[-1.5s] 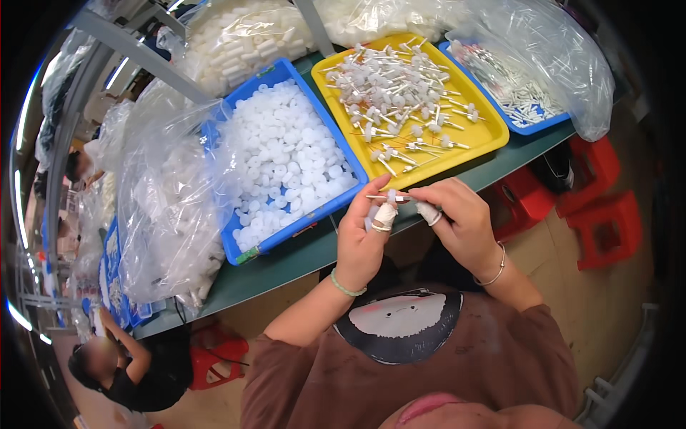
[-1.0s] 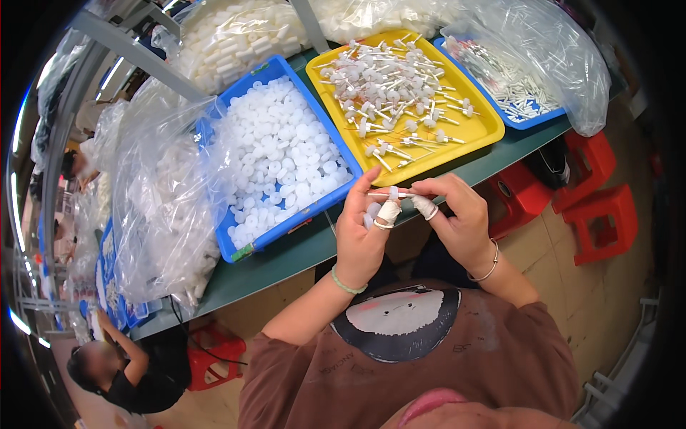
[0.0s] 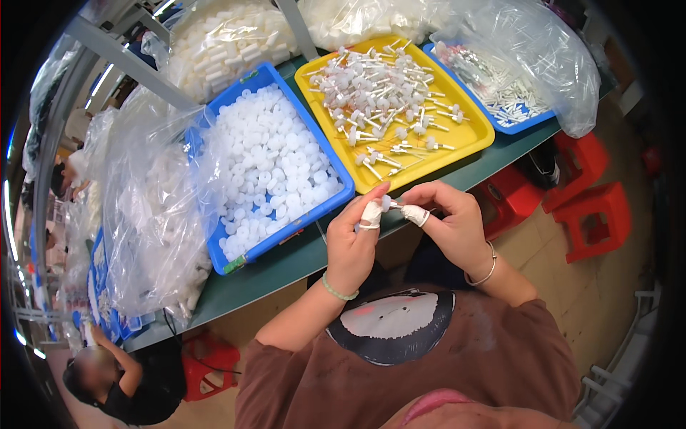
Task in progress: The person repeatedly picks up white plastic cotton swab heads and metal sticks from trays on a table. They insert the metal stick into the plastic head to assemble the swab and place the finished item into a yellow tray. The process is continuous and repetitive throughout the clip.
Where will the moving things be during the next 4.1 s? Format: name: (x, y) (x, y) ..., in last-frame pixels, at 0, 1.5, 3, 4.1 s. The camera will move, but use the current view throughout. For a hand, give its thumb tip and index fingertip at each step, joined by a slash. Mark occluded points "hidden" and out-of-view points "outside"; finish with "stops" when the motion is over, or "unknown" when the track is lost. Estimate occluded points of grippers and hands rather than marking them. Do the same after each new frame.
right hand: (414, 207)/(411, 194) (418, 142)/(419, 134) (394, 214)/(399, 204) (501, 116)/(496, 110)

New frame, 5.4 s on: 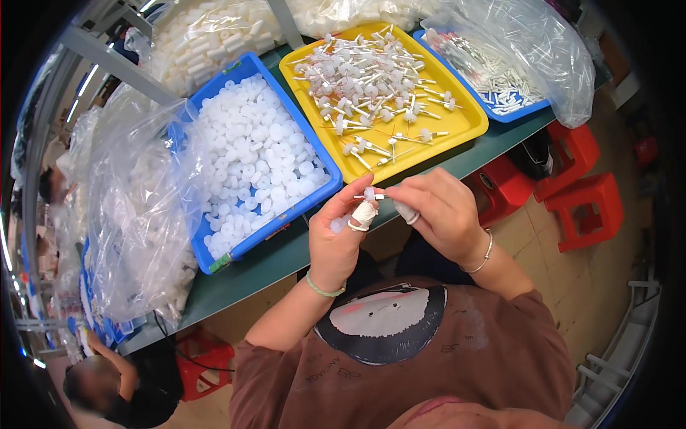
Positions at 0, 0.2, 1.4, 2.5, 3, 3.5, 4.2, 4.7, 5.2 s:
white plastic swab head: (338, 225) (340, 223) (372, 203) (360, 193) (370, 201) (375, 199) (373, 206) (383, 201) (386, 199)
thin metal stick: hidden hidden hidden hidden (382, 204) (392, 198) (400, 205) (406, 201) (410, 200)
left hand: (373, 206)/(369, 176) (370, 202)/(369, 177) (365, 203)/(379, 195) (355, 196)/(372, 177) (370, 216)/(378, 186) (374, 213)/(374, 190) (378, 218)/(374, 197) (384, 213)/(383, 193) (387, 211)/(388, 191)
right hand: (404, 206)/(399, 191) (402, 204)/(398, 190) (390, 145)/(397, 143) (402, 216)/(395, 203) (404, 212)/(395, 200) (394, 204)/(393, 199) (509, 103)/(501, 89) (499, 103)/(494, 94) (511, 107)/(505, 96)

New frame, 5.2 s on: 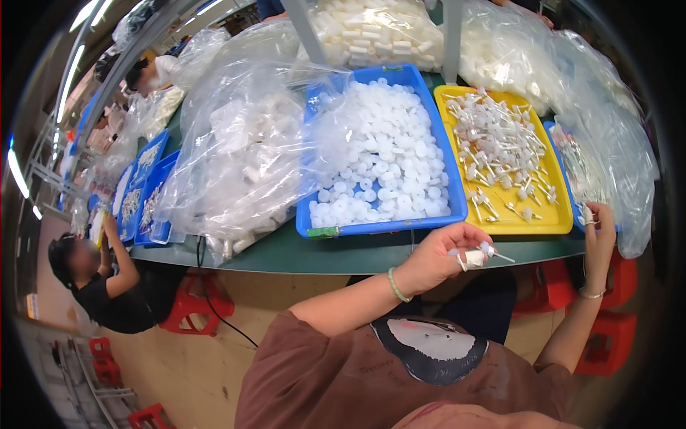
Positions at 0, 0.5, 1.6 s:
white plastic swab head: (486, 249) (468, 239) hidden
thin metal stick: (503, 257) (488, 247) hidden
left hand: (484, 259)/(488, 243) (467, 246)/(470, 229) (467, 237)/(479, 232)
right hand: (590, 218)/(590, 207) (505, 261)/(507, 249) (535, 196)/(538, 182)

